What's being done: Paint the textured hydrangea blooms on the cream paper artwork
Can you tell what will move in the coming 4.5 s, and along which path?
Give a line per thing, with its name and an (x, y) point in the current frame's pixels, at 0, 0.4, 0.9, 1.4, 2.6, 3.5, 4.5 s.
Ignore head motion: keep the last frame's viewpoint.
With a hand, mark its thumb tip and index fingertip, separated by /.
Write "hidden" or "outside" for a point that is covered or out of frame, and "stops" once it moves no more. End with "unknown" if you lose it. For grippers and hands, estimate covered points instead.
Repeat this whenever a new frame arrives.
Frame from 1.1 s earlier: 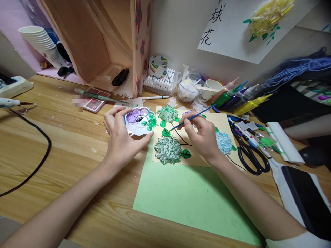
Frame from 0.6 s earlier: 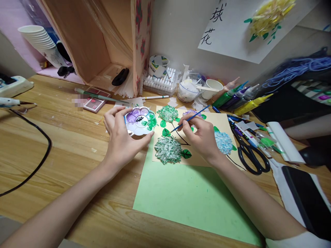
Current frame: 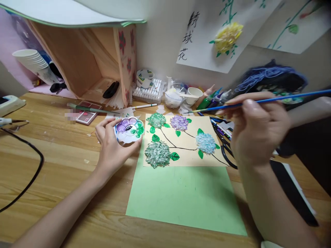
blue paintbrush: (259, 102) outside (257, 168) (254, 167) (206, 135) (206, 134) (208, 132)
white flower-shaped paint palette: (129, 130) (171, 152) (182, 155) (180, 156) (134, 135) stops
left hand: (140, 140)/(124, 120) (175, 162)/(166, 137) (184, 165)/(179, 140) (184, 166)/(176, 140) (144, 144)/(125, 124) stops
right hand: (239, 102)/(227, 108) outside (243, 164)/(229, 170) (240, 162)/(226, 168) (199, 134)/(196, 133) (200, 134)/(195, 134) (203, 130)/(197, 133)

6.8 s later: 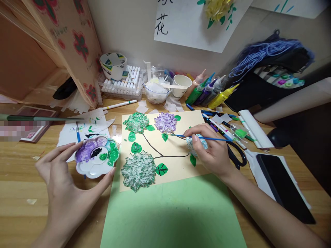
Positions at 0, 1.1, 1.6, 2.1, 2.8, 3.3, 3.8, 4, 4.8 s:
blue paintbrush: (201, 138) (204, 137) (209, 215) (181, 238) (190, 228) (174, 131) (153, 143) (150, 143) (147, 147)
white flower-shaped paint palette: (97, 156) (97, 156) (110, 170) (116, 181) (118, 179) (76, 152) (74, 152) (75, 153) (77, 154)
left hand: (116, 167)/(84, 141) (115, 167)/(84, 141) (123, 180)/(95, 153) (128, 192)/(100, 165) (129, 191)/(103, 162) (95, 159)/(63, 140) stops
right hand: (193, 136)/(187, 138) (198, 135)/(190, 139) (200, 211)/(172, 209) (175, 225)/(148, 238) (179, 214)/(156, 224) (160, 134)/(152, 134) (147, 143)/(140, 146) (144, 145)/(137, 147) (142, 149)/(135, 152)

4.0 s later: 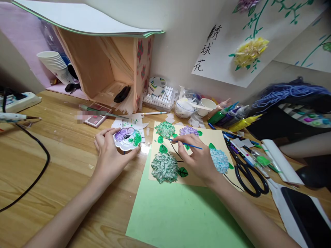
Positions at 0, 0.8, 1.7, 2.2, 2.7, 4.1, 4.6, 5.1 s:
blue paintbrush: (184, 143) (181, 146) (180, 143) (183, 143) (184, 141) (177, 159) (199, 144) (184, 142)
white flower-shaped paint palette: (127, 138) (128, 139) (128, 139) (128, 139) (129, 139) (139, 144) stops
left hand: (138, 147)/(121, 129) (139, 147)/(121, 129) (139, 147)/(122, 129) (139, 147)/(122, 129) (139, 148)/(122, 129) (144, 155)/(135, 131) stops
right hand: (179, 143)/(173, 144) (177, 146)/(171, 147) (177, 143)/(170, 142) (179, 142)/(172, 143) (181, 140)/(174, 142) (173, 160)/(161, 155) (190, 143)/(181, 143) (180, 143)/(175, 145)

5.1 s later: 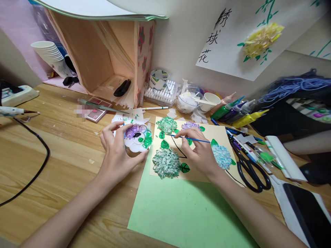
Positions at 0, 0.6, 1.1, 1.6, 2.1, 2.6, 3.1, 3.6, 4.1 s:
blue paintbrush: (187, 138) (187, 138) (186, 139) (188, 137) (189, 136) (185, 154) (188, 148) (320, 181) outside
white flower-shaped paint palette: (138, 138) (138, 137) (138, 138) (138, 138) (138, 138) (144, 143) (142, 141) (122, 129) (124, 130)
left hand: (146, 149)/(135, 125) (146, 149)/(134, 125) (146, 148)/(134, 125) (145, 147)/(134, 124) (146, 149)/(134, 125) (151, 153)/(139, 129) (147, 150)/(136, 128) (131, 136)/(113, 124) (159, 110)/(156, 108)
right hand: (183, 138)/(177, 140) (183, 138)/(177, 140) (183, 139)/(177, 142) (185, 137)/(179, 141) (187, 136)/(182, 139) (179, 156)/(167, 153) (188, 149)/(176, 145) (313, 176)/(300, 168) outside

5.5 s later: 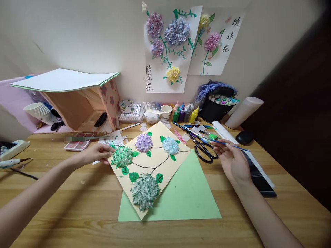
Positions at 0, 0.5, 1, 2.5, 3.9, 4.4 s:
blue paintbrush: (228, 145) (182, 151) (160, 151) (162, 147) (161, 153) (161, 152)
cream paper hydrangea artwork: (150, 165) (155, 160) (159, 162) stops
left hand: (117, 157)/(116, 155) (127, 176)/(126, 174) (122, 162)/(122, 170) (112, 158)/(110, 167) stops
right hand: (225, 144)/(221, 141) (182, 150)/(177, 151) (158, 152)/(155, 155) (160, 148)/(158, 151) (157, 155)/(154, 157) (157, 153)/(153, 156)

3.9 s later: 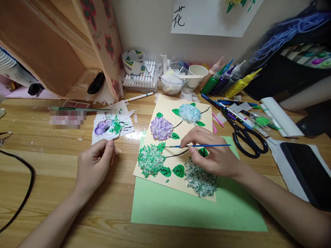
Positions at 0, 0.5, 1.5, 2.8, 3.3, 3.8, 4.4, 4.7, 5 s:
blue paintbrush: (198, 146) (200, 145) (196, 148) (252, 118) (233, 86) (195, 104) (177, 124) (178, 123) (185, 113)
white flower-shaped paint palette: (108, 128) (108, 128) (108, 128) (109, 131) (109, 129) (111, 126) (133, 123) stops
left hand: (113, 143)/(114, 155) (113, 143)/(113, 155) (114, 143)/(114, 155) (109, 138)/(103, 125) (114, 139)/(97, 122) (116, 135)/(99, 117) (143, 138)/(118, 101) (145, 139)/(121, 103) (141, 137)/(119, 104)
right hand: (189, 147)/(183, 150) (190, 145)/(183, 148) (187, 149)/(180, 153) (239, 113)/(221, 118) (219, 83)/(202, 91) (184, 106)/(173, 109) (169, 126)/(157, 126) (168, 126)/(156, 127) (176, 115)/(165, 115)

